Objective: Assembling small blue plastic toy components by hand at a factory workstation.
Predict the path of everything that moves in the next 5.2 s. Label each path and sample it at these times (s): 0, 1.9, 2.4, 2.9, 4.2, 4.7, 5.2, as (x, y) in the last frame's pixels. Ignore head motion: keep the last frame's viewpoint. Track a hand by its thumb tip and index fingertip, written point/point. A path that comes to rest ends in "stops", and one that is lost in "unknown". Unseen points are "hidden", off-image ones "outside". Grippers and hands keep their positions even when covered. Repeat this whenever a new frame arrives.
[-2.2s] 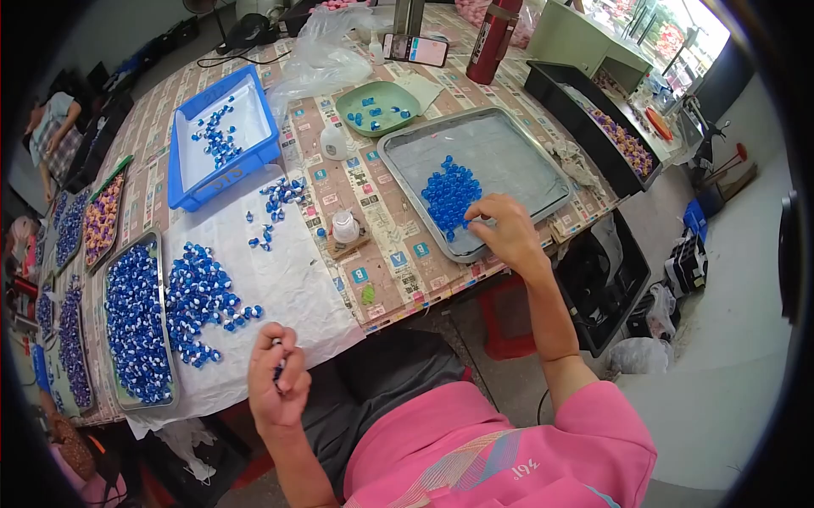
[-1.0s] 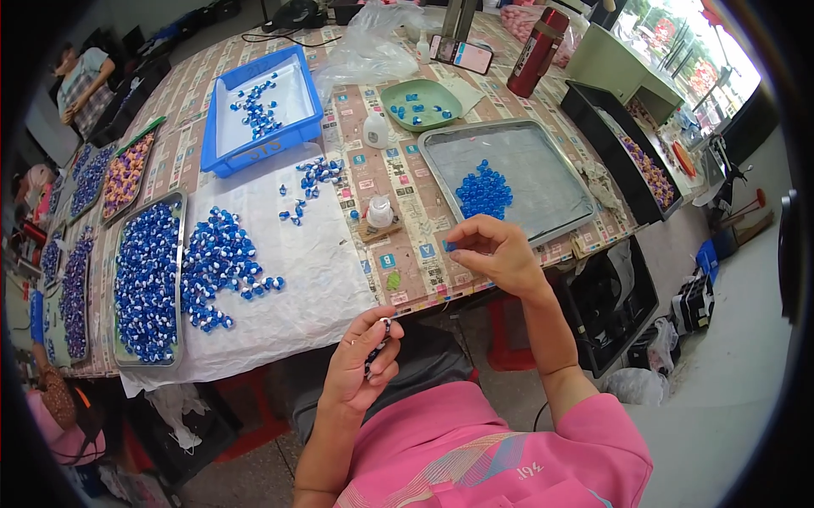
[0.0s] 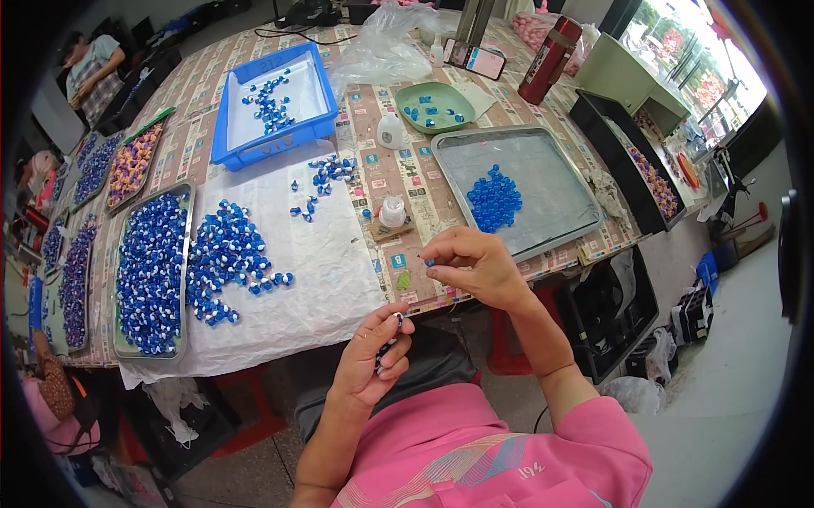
handful of blue-and-white toy parts: (383, 352) hidden (554, 134) hidden (557, 134) (551, 137) (541, 134)
translucent blue plastic cap: (430, 263) (553, 90) (552, 90) (548, 92) (556, 90) (537, 64) (532, 61)
right hand: (464, 194)/(459, 179) (556, 95)/(551, 86) (557, 96)/(552, 88) (552, 98)/(547, 89) (560, 95)/(556, 89) (541, 66)/(536, 60) (538, 64)/(533, 58)

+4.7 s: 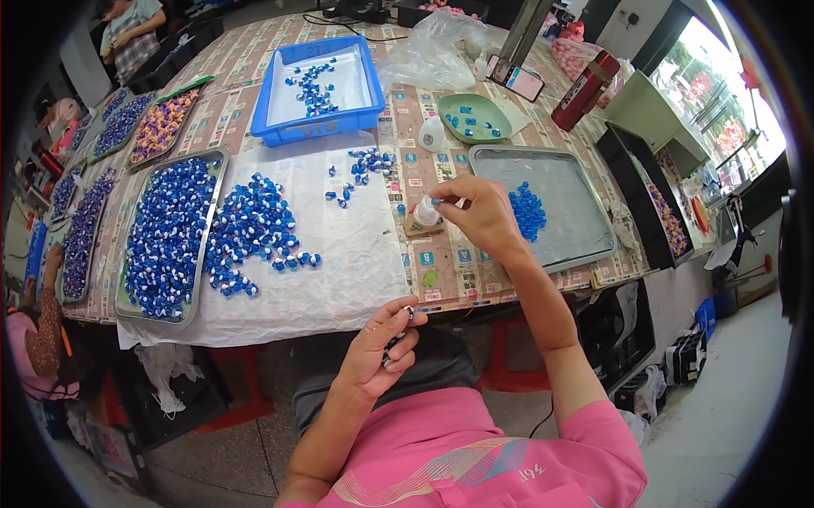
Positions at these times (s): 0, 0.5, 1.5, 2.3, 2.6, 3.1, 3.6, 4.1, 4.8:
handful of blue-and-white toy parts: (392, 347) (374, 339) (393, 319) (385, 312) (396, 314) (408, 316) (411, 310) (398, 315) (389, 320)
translucent blue plastic cap: (436, 201) (421, 199) (427, 309) (417, 300) (427, 304) (438, 307) (434, 298) (431, 305) (421, 314)
left hand: (400, 314)/(413, 300) (381, 302)/(394, 287) (416, 309)/(426, 303) (404, 301)/(407, 303) (413, 303)/(422, 305) (424, 304)/(432, 306) (419, 301)/(429, 296) (418, 307)/(423, 304) (408, 313)/(414, 313)
right hand: (443, 204)/(437, 193) (430, 203)/(424, 192) (442, 311)/(436, 302) (425, 305)/(420, 291) (438, 307)/(432, 292) (451, 312)/(442, 298) (446, 304)/(439, 284) (442, 308)/(435, 295) (436, 319)/(429, 306)

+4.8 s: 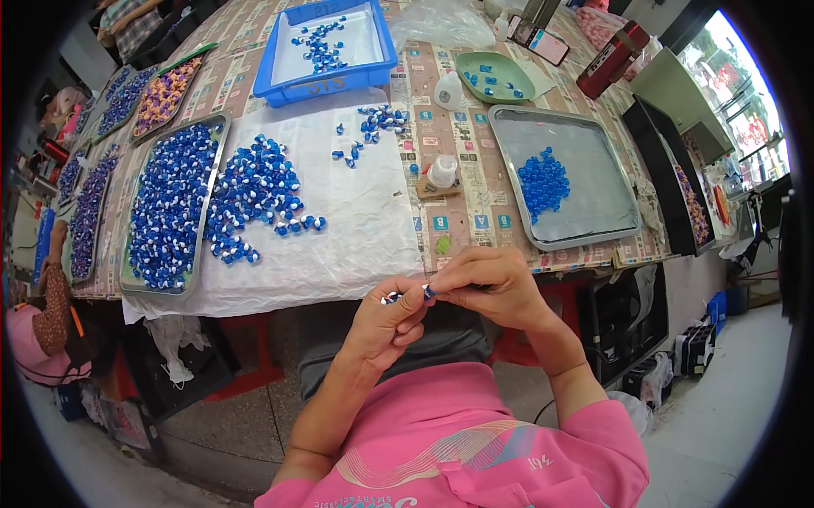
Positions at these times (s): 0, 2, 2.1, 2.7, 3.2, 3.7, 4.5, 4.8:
handful of blue-and-white toy parts: (392, 297) (403, 287) (402, 286) (283, 225) (381, 290) (475, 334) (467, 332) (452, 327)
translucent blue plastic cap: (429, 292) (441, 278) (442, 277) hidden hidden hidden hidden hidden
translucent blue plastic cap: hidden hidden hidden hidden hidden hidden (557, 226) (525, 224)
left hand: (414, 290)/(421, 290) (426, 275)/(432, 280) (426, 274)/(431, 279) (306, 210)/(304, 203) (368, 249)/(400, 251) (476, 311)/(486, 293) (471, 302)/(479, 284) (456, 298)/(464, 277)
right hand: (446, 299)/(438, 284) (456, 281)/(450, 269) (455, 280)/(449, 268) (518, 229)/(514, 218) (593, 191)/(592, 181) (600, 215)/(600, 205) (558, 235)/(559, 217) (527, 238)/(526, 220)

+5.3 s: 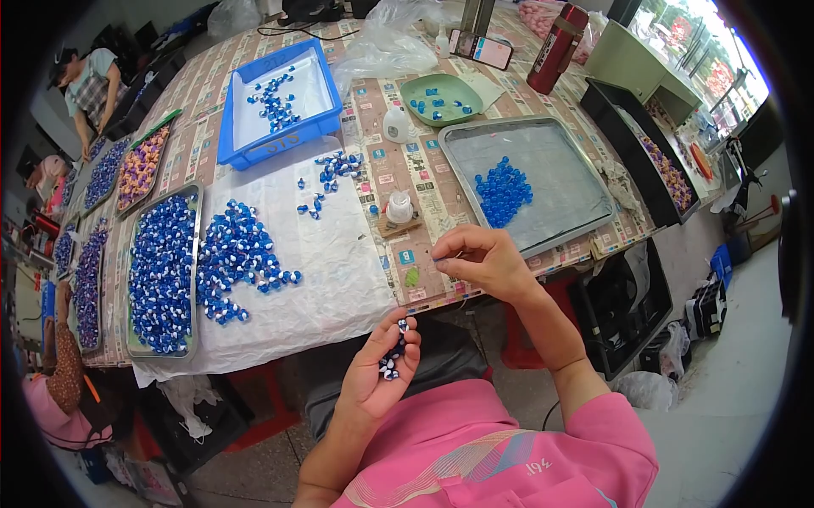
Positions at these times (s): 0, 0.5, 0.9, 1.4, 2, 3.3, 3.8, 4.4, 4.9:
handful of blue-and-white toy parts: (392, 357) (394, 361) (395, 359) (389, 359) (389, 360) (363, 359) (352, 378) (354, 365) (361, 366)
translucent blue plastic cap: (436, 259) (433, 261) (433, 262) (426, 268) (422, 273) (399, 237) (370, 204) (359, 304) (370, 324)
left hand: (392, 330)/(399, 309) (394, 333)/(401, 312) (395, 331)/(401, 310) (389, 332)/(396, 309) (388, 333)/(394, 312) (364, 332)/(370, 319) (359, 342)/(364, 323) (353, 328)/(362, 309) (360, 327)/(371, 310)
right hand: (444, 266)/(438, 254) (445, 269)/(434, 254) (442, 271)/(433, 257) (437, 278)/(425, 262) (430, 280)/(420, 262) (408, 244)/(401, 232) (377, 203)/(370, 193) (375, 304)/(362, 294) (384, 324)/(371, 313)

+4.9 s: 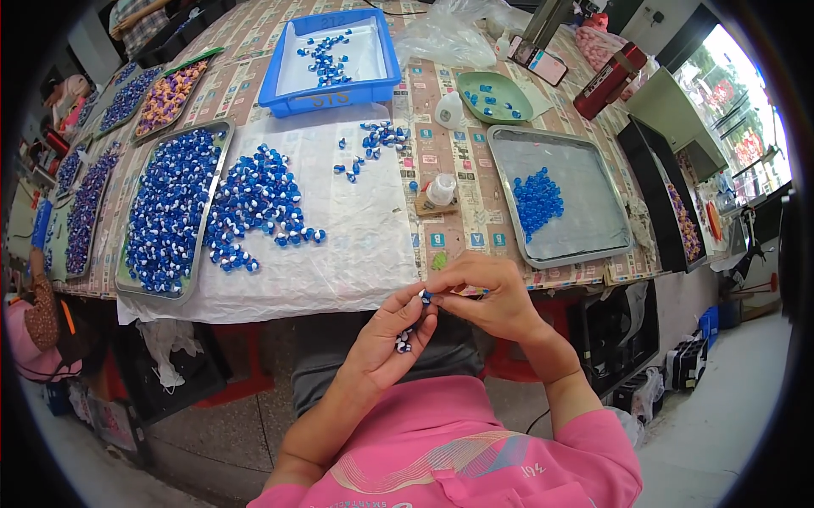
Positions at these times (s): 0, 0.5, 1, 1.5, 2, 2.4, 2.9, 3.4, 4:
handful of blue-and-white toy parts: (403, 340) (397, 340) (321, 232) (323, 225) (427, 309) (438, 310) (429, 314) (390, 321) (404, 315)
translucent blue plastic cap: (426, 297) (420, 300) (351, 222) (360, 219) hidden hidden hidden hidden hidden
translucent blue plastic cap: hidden hidden hidden hidden hidden (544, 198) (493, 210) (444, 173) (432, 264)
left hand: (413, 299)/(425, 284) (410, 300)/(420, 289) (344, 227)/(343, 220) (342, 206)/(349, 209) (432, 280)/(452, 276) (449, 281)/(466, 269) (442, 275)/(453, 263) (405, 276)/(417, 264) (416, 267)/(433, 256)
right hand: (443, 299)/(436, 284) (437, 303)/(428, 297) (490, 270)/(483, 256) (589, 199)/(587, 189) (548, 186)/(545, 178) (553, 204)/(549, 191) (504, 217)/(501, 205) (453, 174)/(448, 164) (455, 265)/(447, 254)

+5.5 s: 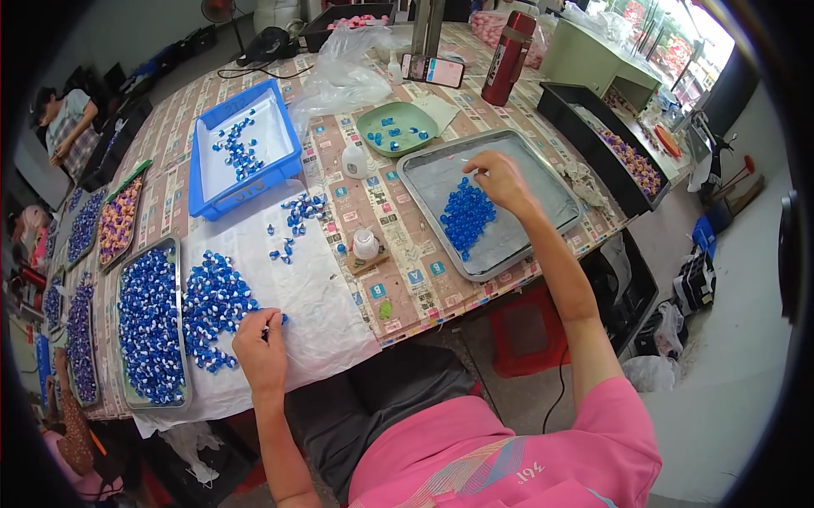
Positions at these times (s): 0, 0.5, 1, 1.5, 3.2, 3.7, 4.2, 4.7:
handful of blue-and-white toy parts: (265, 334) (307, 365) (359, 382) (352, 389) (339, 390) hidden hidden hidden
translucent blue plastic cap: hidden hidden (387, 270) (375, 283) (362, 275) (326, 248) (326, 308) (342, 345)
left hand: (278, 317)/(275, 313) (294, 330)/(321, 317) (343, 345)/(371, 337) (348, 349)/(362, 339) (333, 349)/(343, 333) (319, 351)/(327, 338) (316, 347)/(326, 332) (334, 348)/(345, 330)
right hand: (479, 176)/(470, 167) (449, 203)/(444, 193) (393, 279)/(384, 252) (385, 289)/(373, 279) (371, 282)/(363, 273) (336, 246)/(327, 239) (335, 304)/(325, 297) (358, 344)/(345, 339)

